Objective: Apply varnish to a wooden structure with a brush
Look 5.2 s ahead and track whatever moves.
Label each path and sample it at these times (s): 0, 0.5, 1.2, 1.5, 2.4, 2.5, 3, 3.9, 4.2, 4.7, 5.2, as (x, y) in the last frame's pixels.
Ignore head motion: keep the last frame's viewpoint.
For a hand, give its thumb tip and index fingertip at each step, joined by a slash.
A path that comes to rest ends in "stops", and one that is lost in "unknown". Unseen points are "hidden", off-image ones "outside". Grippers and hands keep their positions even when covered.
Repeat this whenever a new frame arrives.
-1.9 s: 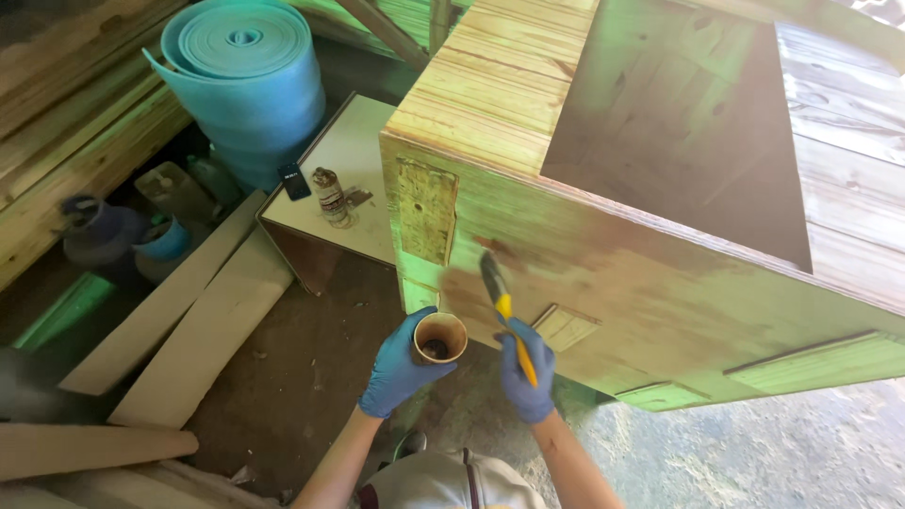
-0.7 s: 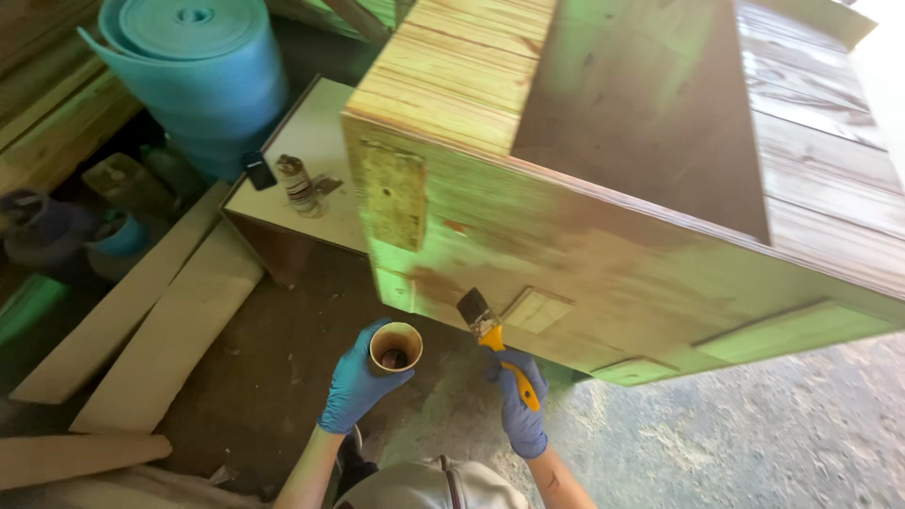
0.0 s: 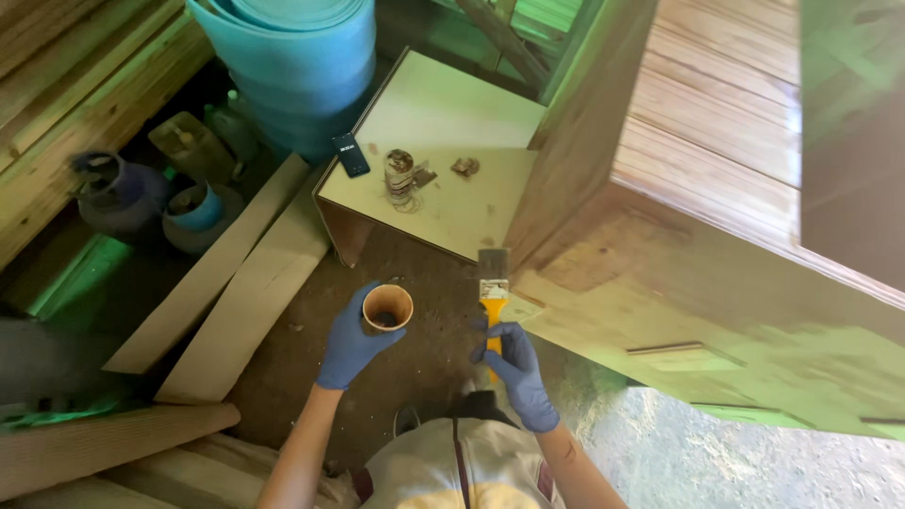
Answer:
paper cup of varnish: (386, 308) (377, 233) (430, 220) stops
yellow-handled paintbrush: (493, 308) (455, 228) (471, 211) (454, 217) (445, 208) stops
left hand: (402, 330)/(385, 287) (392, 253)/(370, 219) (428, 237)/(431, 211) (423, 245)/(422, 210) (402, 213)/(384, 175) (404, 213)/(383, 173) (393, 168)/(388, 169) (387, 207)/(413, 193) (388, 205)/(416, 190) (389, 203)/(416, 192) (401, 199)/(421, 192)
right hand: (487, 352)/(492, 336) (455, 243)/(464, 227) (472, 217)/(477, 213) (456, 221)/(460, 216) (452, 213)/(466, 199) (453, 214)/(476, 201) (413, 236)/(438, 207) stops

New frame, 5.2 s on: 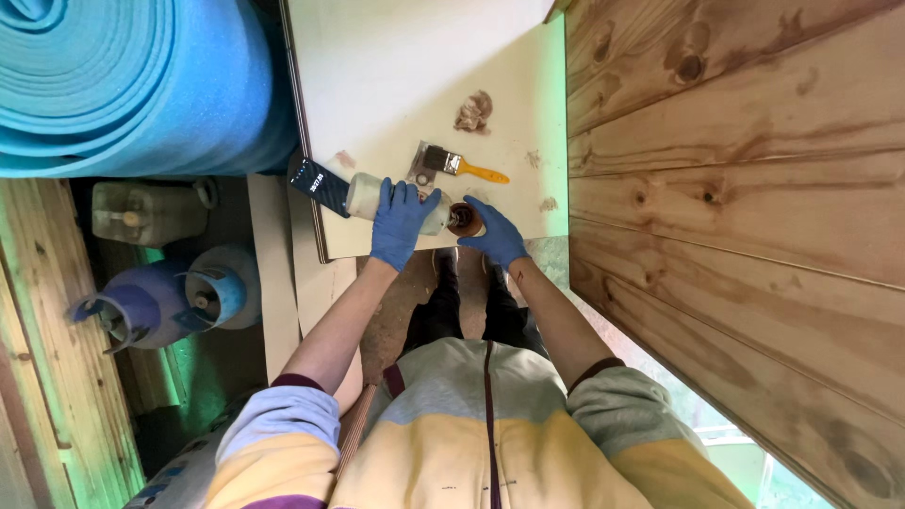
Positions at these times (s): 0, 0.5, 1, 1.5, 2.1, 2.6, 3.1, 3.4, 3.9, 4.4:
paper cup of varnish: (464, 219) (464, 219) (464, 220) (463, 222) (463, 222) (463, 222) (480, 223) (493, 241) (543, 358) (669, 478)
yellow-handled paintbrush: (465, 167) (465, 167) (465, 167) (465, 167) (466, 177) (477, 178) (530, 212) (553, 245) (611, 394) outside
stained clear plastic bottle: (397, 204) (398, 203) (396, 208) (412, 204) (417, 211) stops
left hand: (414, 209)/(435, 193) (419, 207)/(439, 192) (404, 219)/(426, 190) (419, 222)/(400, 183) (432, 227)/(399, 188) (442, 262)/(419, 242) (496, 242)/(466, 198) (497, 257)/(485, 211) (552, 355)/(552, 321) (658, 456)/(668, 433)
right hand: (455, 240)/(465, 195) (454, 241)/(465, 195) (453, 239)/(465, 191) (497, 208)/(498, 177) (491, 193)/(493, 180) (504, 192)/(501, 181) (543, 238)/(548, 226) (569, 282)/(573, 262) (647, 414)/(636, 400) outside

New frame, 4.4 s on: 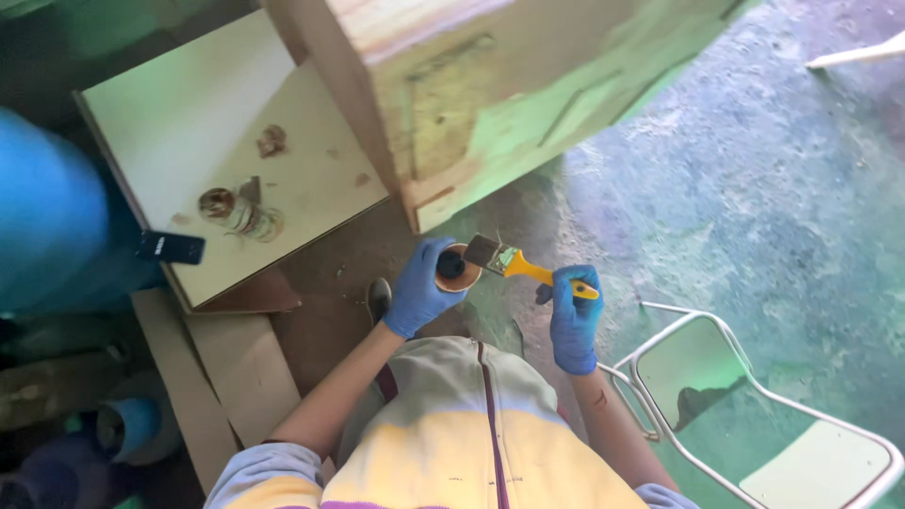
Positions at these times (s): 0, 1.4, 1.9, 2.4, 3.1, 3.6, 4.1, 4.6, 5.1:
paper cup of varnish: (455, 267) (680, 159) (765, 147) (765, 141) (737, 109) (780, 57) (822, 17) (807, 32) (836, 36)
yellow-handled paintbrush: (522, 266) (701, 155) (803, 134) (826, 123) (853, 91) outside outside outside (821, 4)
left hand: (473, 276)/(455, 245) (669, 190)/(672, 143) (745, 172)/(737, 129) (742, 164)/(737, 123) (721, 134)/(706, 87) (773, 78)/(737, 35) (818, 37)/outside (794, 54)/(765, 15) (803, 48)/(802, 27)
right hand: (557, 272)/(556, 276) (691, 169)/(693, 168) (780, 142)/(780, 139) (816, 121)/(798, 129) (866, 100)/(841, 102) outside/(892, 18) (854, 0)/outside (817, 33)/(825, 24) (792, 42)/(804, 28)

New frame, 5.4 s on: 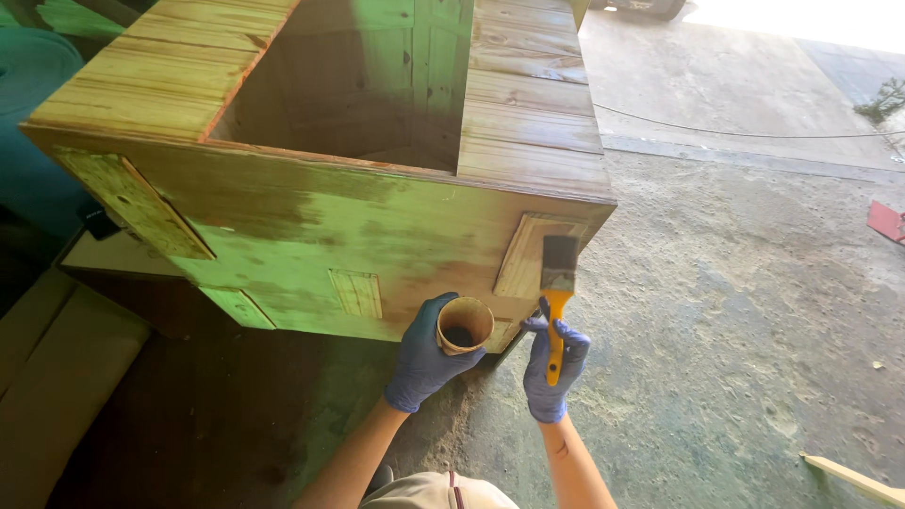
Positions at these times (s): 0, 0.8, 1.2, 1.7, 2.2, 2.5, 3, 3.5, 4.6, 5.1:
paper cup of varnish: (464, 325) (469, 329) (481, 329) (504, 353) (490, 346) (494, 347) (506, 389) (503, 386) (493, 318) (478, 317)
yellow-handled paintbrush: (556, 303) (559, 307) (541, 314) (548, 292) (553, 297) (554, 318) (526, 378) (526, 380) (566, 302) (539, 312)
left hand: (476, 336)/(462, 312) (485, 351)/(459, 302) (505, 346)/(470, 304) (530, 362)/(489, 330) (517, 357)/(475, 325) (519, 365)/(478, 325) (515, 395)/(496, 359) (511, 389)/(498, 361) (514, 336)/(478, 295) (497, 337)/(467, 296)
right hand: (537, 326)/(550, 319) (538, 341)/(554, 337) (529, 343)/(544, 340) (526, 332)/(550, 323) (533, 333)/(553, 327) (554, 337)/(569, 335) (539, 381)/(542, 374) (535, 378)/(534, 376) (563, 331)/(577, 327) (528, 337)/(542, 335)

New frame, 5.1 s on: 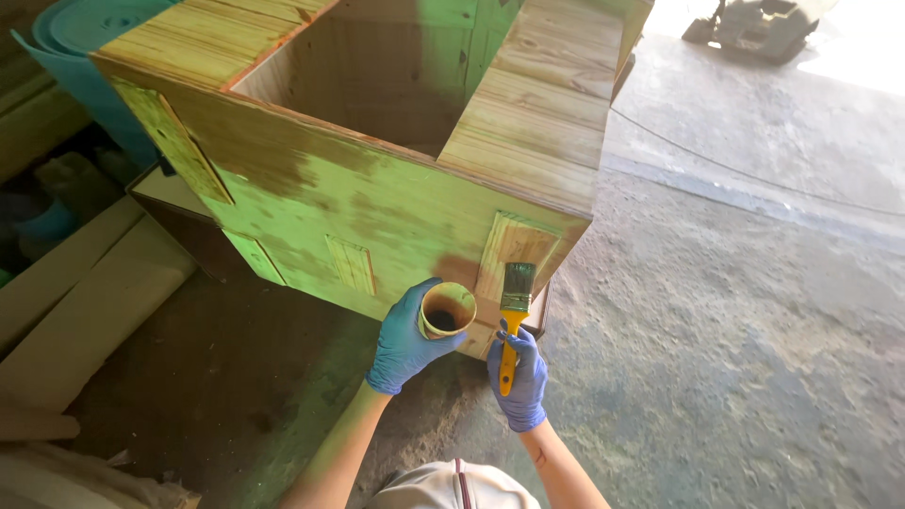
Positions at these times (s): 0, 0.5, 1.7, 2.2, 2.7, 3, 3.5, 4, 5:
paper cup of varnish: (447, 310) (438, 323) (424, 331) (409, 336) (412, 341) (414, 344) (413, 344) stops
yellow-handled paintbrush: (513, 321) (501, 349) (505, 325) (497, 334) (533, 295) (539, 293) (505, 318) (491, 346) (506, 342)
left hand: (461, 334)/(440, 287) (454, 345)/(435, 296) (437, 348)/(420, 306) (423, 352)/(404, 310) (429, 354)/(410, 313) (428, 359)/(409, 318) (428, 361)/(409, 317) (426, 365)/(405, 318) (421, 364)/(402, 319)
right hand: (497, 344)/(509, 344) (488, 362)/(501, 362) (490, 337)/(487, 331) (484, 344)/(482, 338) (515, 304)/(518, 299) (520, 305)/(518, 304) (488, 330)/(488, 324) (478, 359)/(478, 350) (487, 357)/(491, 345)

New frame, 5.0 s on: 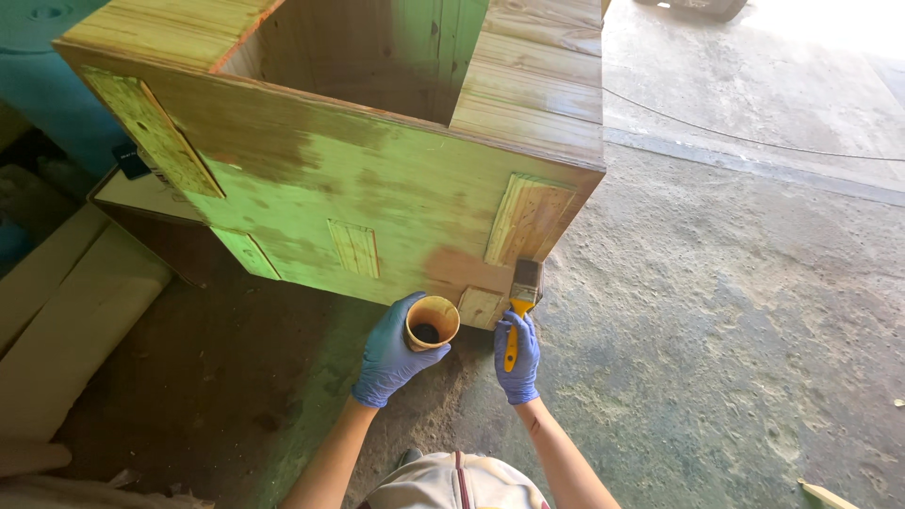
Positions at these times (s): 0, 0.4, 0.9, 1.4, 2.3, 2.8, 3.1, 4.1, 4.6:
paper cup of varnish: (431, 322) (435, 323) (435, 321) (426, 312) (425, 347) (435, 365) (442, 365) (439, 333) (465, 263)
yellow-handled paintbrush: (519, 310) (512, 311) (509, 277) (500, 276) (475, 357) (462, 373) (458, 368) (473, 349) (533, 286)
left hand: (447, 339)/(424, 297) (451, 340)/(429, 298) (451, 338)/(428, 297) (446, 327)/(421, 288) (441, 363)/(425, 318) (439, 383)/(431, 338) (450, 380)/(444, 338) (451, 348)/(437, 307) (479, 287)/(457, 238)
right hand: (502, 326)/(505, 313) (494, 329)/(499, 314) (485, 300)/(491, 281) (480, 297)/(484, 279) (491, 374)/(479, 369) (476, 378)/(464, 380) (463, 374)/(456, 374) (486, 361)/(473, 359) (526, 313)/(535, 309)

